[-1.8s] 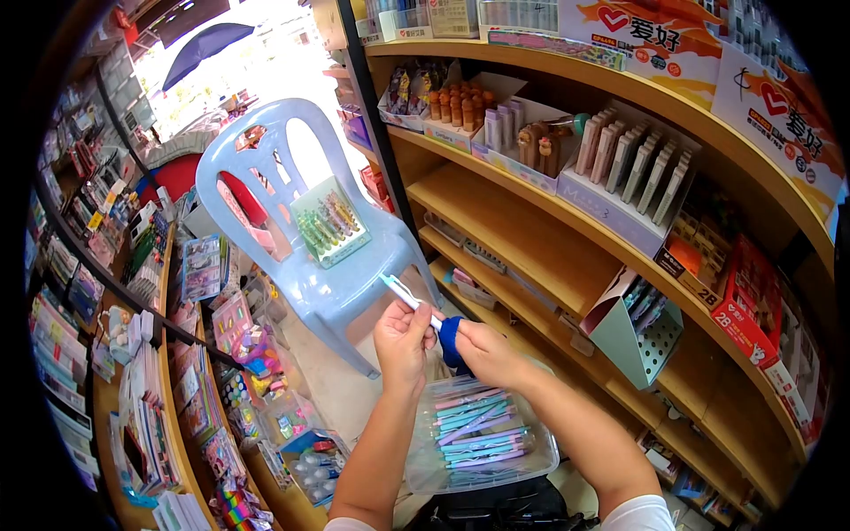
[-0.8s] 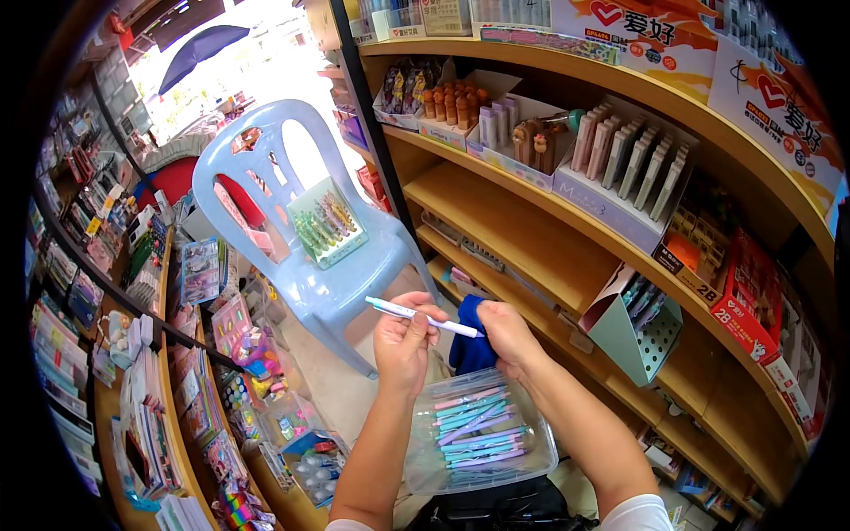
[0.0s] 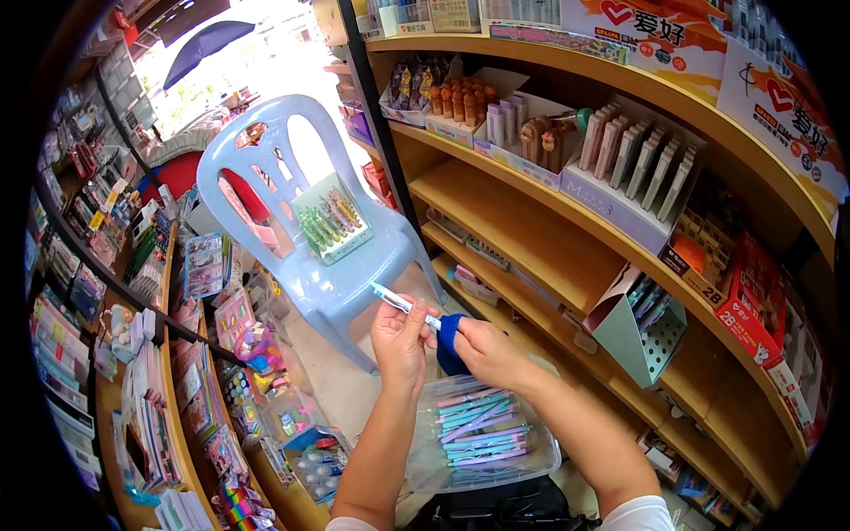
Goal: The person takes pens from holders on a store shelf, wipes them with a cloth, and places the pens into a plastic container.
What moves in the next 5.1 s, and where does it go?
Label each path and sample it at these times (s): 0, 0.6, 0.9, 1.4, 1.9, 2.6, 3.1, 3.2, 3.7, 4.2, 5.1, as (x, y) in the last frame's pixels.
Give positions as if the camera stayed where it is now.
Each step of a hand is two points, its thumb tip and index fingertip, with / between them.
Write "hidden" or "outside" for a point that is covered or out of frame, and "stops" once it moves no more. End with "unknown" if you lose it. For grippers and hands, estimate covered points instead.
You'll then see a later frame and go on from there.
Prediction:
white pen with teal clicker: (417, 312) (430, 319) (424, 313) (419, 312) (433, 321) (425, 317) (428, 320) (425, 319) (423, 314) (431, 317) (430, 316)
dark blue cloth: (452, 345) (472, 343) (471, 338) (453, 339) (478, 338) (463, 340) (477, 335) (473, 337) (460, 339) (475, 338) (470, 348)
left hand: (418, 300)/(417, 297) (434, 317)/(441, 311) (420, 305)/(423, 302) (424, 301)/(421, 308) (438, 313)/(440, 315) (438, 310)/(435, 315) (430, 311)/(428, 315) (424, 308)/(423, 312) (432, 306)/(432, 310) (431, 311)/(432, 295) (436, 312)/(432, 286)
right hand: (450, 333)/(454, 342) (465, 310)/(459, 327) (472, 304)/(470, 320) (456, 327)/(460, 337) (486, 301)/(477, 319) (466, 316)/(466, 328) (484, 299)/(476, 315) (477, 303)/(468, 318) (463, 317)/(463, 331) (477, 301)/(473, 318) (462, 318)/(452, 336)

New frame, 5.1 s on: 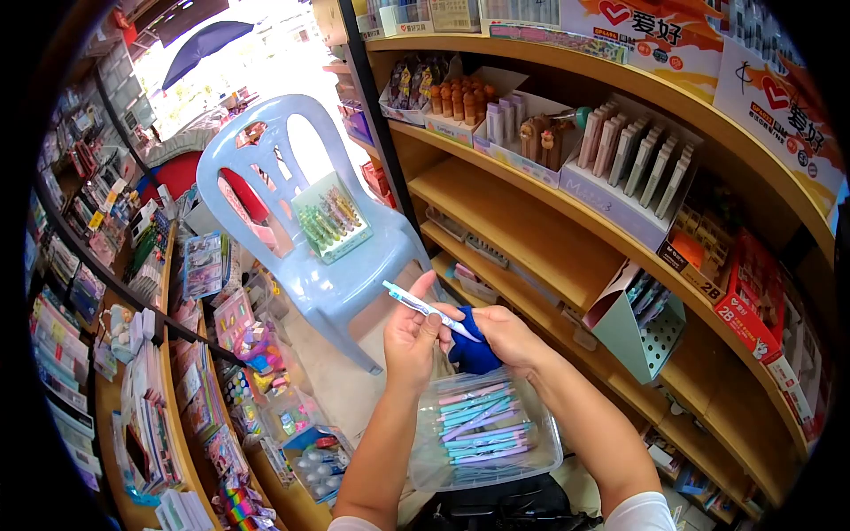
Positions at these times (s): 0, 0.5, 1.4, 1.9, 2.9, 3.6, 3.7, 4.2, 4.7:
left hand: (437, 307)/(433, 282) (438, 306)/(433, 293) (404, 295)/(408, 287) (399, 295)/(405, 275) (423, 301)/(423, 298) (409, 299)/(409, 292) (408, 298)/(406, 294) (409, 297)/(401, 295) (431, 308)/(430, 301)
right hand: (463, 315)/(453, 332) (463, 310)/(459, 329) (475, 299)/(472, 315) (469, 301)/(461, 316) (461, 316)/(459, 335) (469, 304)/(461, 320) (467, 306)/(457, 321) (457, 322)/(451, 337) (467, 311)/(463, 326)

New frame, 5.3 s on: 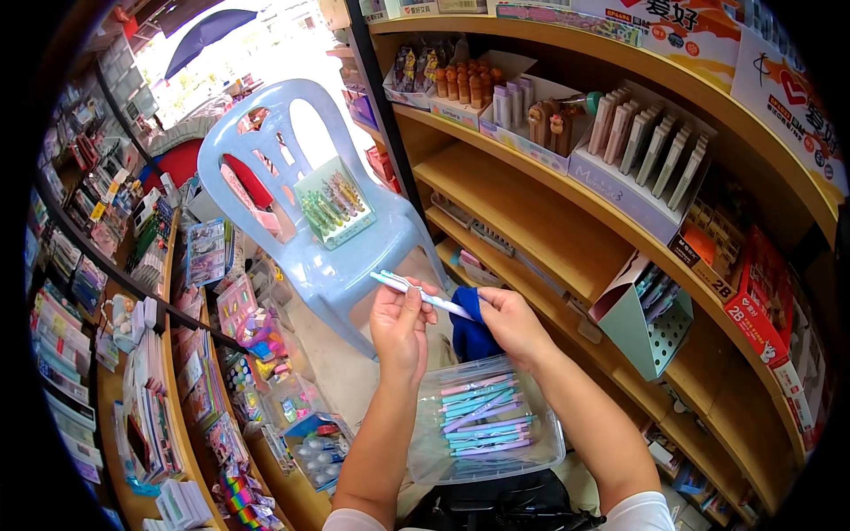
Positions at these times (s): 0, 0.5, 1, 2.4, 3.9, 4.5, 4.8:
white pen with teal clicker: (426, 297) (430, 301) (432, 300) (435, 301) (399, 304) (405, 305) (422, 300)
left hand: (413, 288)/(413, 283) (426, 293)/(425, 288) (417, 290)/(422, 282) (436, 298)/(435, 277) (386, 281)/(390, 290) (394, 280)/(396, 292) (408, 282)/(411, 269)

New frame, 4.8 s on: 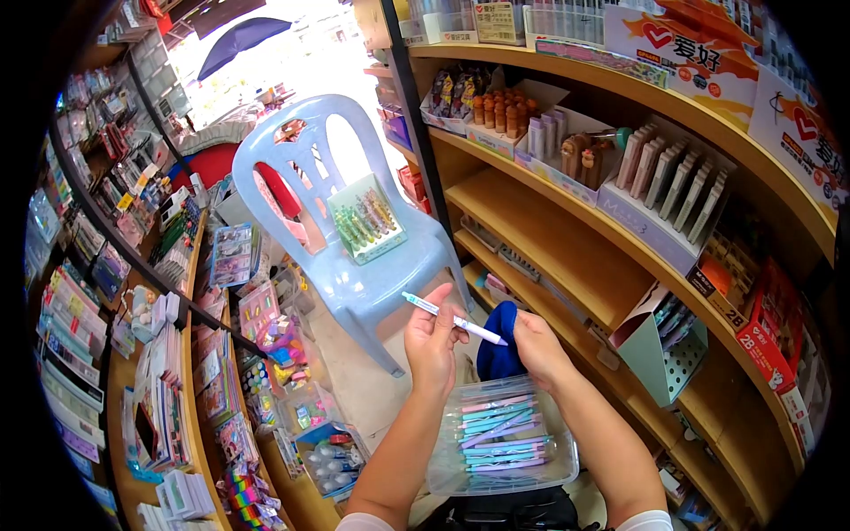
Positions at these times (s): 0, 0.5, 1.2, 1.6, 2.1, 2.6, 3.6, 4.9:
dark blue cloth: (499, 345) (504, 340) (508, 338) (497, 327) (498, 322) (505, 325) hidden (499, 351)
lavender pen with teal clicker: hidden hidden hidden hidden hidden hidden (664, 314) (492, 334)
left hand: (444, 302)/(447, 289) (457, 310)/(456, 282) (526, 460)/(530, 442) (674, 332)/(676, 316) (659, 321)/(658, 316) (667, 319)/(663, 313) (646, 281)/(643, 288) (467, 291)/(465, 316)
right hand: (504, 315)/(492, 329) (510, 313)/(498, 328) (514, 309)/(505, 330) (510, 311)/(503, 325) (503, 318)/(503, 329) (513, 318)/(508, 328) (519, 320)/(510, 305) (492, 324)/(484, 340)

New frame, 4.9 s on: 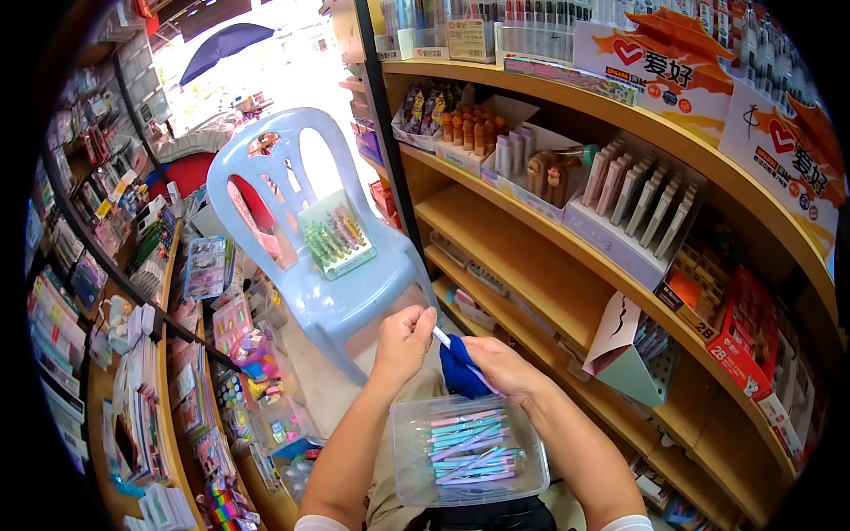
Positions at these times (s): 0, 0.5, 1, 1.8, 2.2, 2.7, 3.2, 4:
dark blue cloth: (462, 369) (466, 367) (467, 368) (477, 359) (483, 352) (480, 355) (475, 356) (468, 366)
lavender pen with teal clicker: (456, 352) (481, 372) (452, 341) (468, 324) (473, 320) (476, 314) (460, 318) (434, 323)
left hand: (430, 310)/(429, 335) (458, 323)/(466, 335) (408, 294)/(423, 304) (463, 356)/(457, 346) (480, 375)/(479, 365) (375, 348)/(372, 345) (464, 309)/(465, 311) (443, 319)/(445, 321)
right hand: (454, 343)/(447, 358) (466, 333)/(460, 355) (463, 341)/(460, 360) (479, 327)/(470, 342) (487, 328)/(477, 337) (485, 324)/(480, 337) (482, 322)/(468, 333) (467, 342)/(456, 352)

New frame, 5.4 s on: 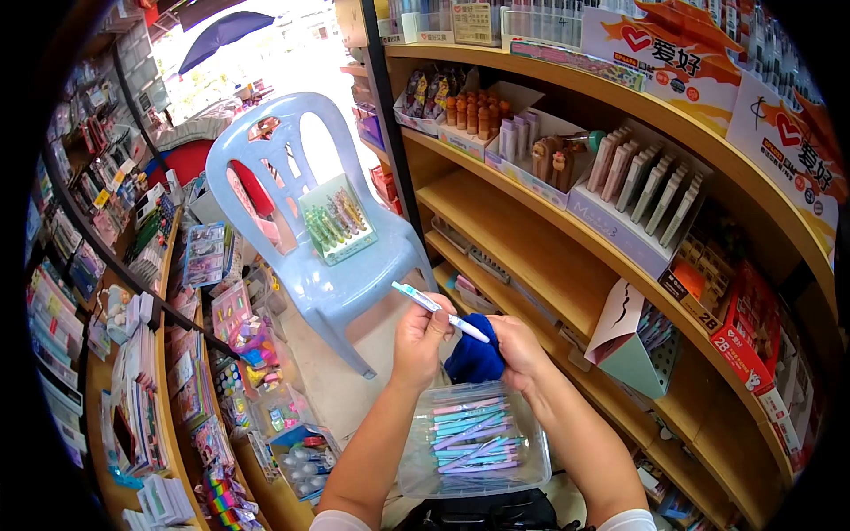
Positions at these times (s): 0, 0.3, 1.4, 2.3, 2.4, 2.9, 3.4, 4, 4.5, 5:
dark blue cloth: (474, 353) (475, 347) (517, 357) (462, 344) (473, 342) (480, 329) (472, 335) (481, 344) (484, 338) (479, 343)
lavender pen with teal clicker: (441, 313) (433, 308) (480, 321) (413, 301) (418, 297) (448, 289) (452, 293) (459, 300) (450, 300) (464, 304)
left hand: (444, 307)/(448, 312) (432, 299)/(435, 305) (474, 310)/(481, 313) (411, 291)/(415, 298) (415, 285)/(417, 294) (454, 278)/(449, 286) (467, 288)/(459, 296) (459, 295)/(467, 298) (444, 289)/(450, 298) (473, 301)/(474, 307)
right hand: (478, 317)/(470, 330) (479, 311)/(468, 323) (521, 315)/(515, 333) (462, 313)/(454, 329) (480, 307)/(470, 321) (487, 304)/(473, 311) (472, 321)/(466, 328) (483, 313)/(475, 324) (492, 304)/(483, 316) (484, 311)/(470, 324)

